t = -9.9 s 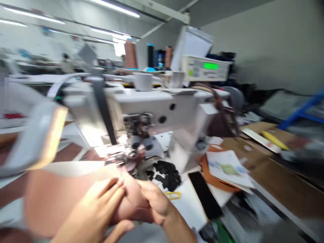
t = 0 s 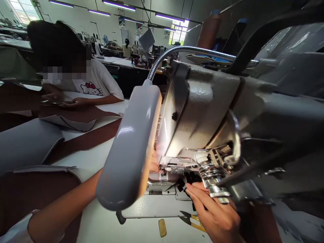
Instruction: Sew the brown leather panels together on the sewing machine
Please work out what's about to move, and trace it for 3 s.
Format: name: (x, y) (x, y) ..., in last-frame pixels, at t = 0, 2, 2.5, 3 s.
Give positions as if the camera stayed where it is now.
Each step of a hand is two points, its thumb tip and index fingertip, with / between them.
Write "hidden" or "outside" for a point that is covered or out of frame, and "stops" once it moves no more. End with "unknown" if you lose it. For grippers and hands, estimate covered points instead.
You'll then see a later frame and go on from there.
brown leather panel: (35, 196) outside outside outside
left hand: (143, 162)/(158, 172) outside (101, 208)/(108, 209) (123, 194)/(125, 191)

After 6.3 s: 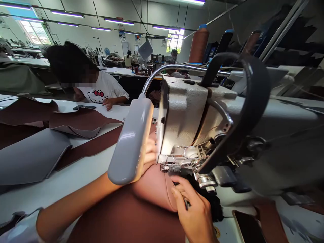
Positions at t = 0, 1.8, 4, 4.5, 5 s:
brown leather panel: (144, 202) (168, 210) (167, 210) (162, 214) (127, 211)
left hand: (156, 160)/(158, 160) (167, 198)/(169, 199) (155, 187)/(165, 181) (155, 192)/(164, 183) (164, 209)/(168, 185)

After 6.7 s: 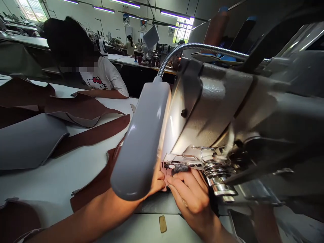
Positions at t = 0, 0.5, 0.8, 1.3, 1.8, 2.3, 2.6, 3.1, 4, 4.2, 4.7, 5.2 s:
brown leather panel: (105, 181) (156, 145) (151, 144) (143, 141) (148, 143) (126, 168) (126, 168) (126, 168) (123, 167) (123, 167) (121, 168) (117, 171)
small black fabric tab: hidden hidden hidden hidden hidden hidden hidden (181, 195) (181, 189) (182, 190) (182, 191) (181, 188)
right hand: (174, 179)/(168, 181) (181, 180)/(173, 177) (200, 186)/(196, 181) (184, 184)/(180, 176) (186, 182)/(183, 185) (184, 182)/(182, 183) (184, 183)/(181, 179) (181, 197)/(176, 197) (187, 192)/(177, 185) (187, 192)/(177, 186) (189, 191)/(179, 184) (187, 185)/(181, 186)

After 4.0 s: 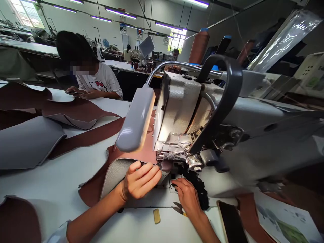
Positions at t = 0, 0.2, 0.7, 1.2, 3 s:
brown leather panel: (120, 164) (119, 164) (118, 164) (114, 167) hidden
right hand: (180, 187)/(171, 182) (180, 187)/(171, 183) (181, 186)/(173, 181) (180, 181)/(175, 182) (159, 174)/(155, 166)

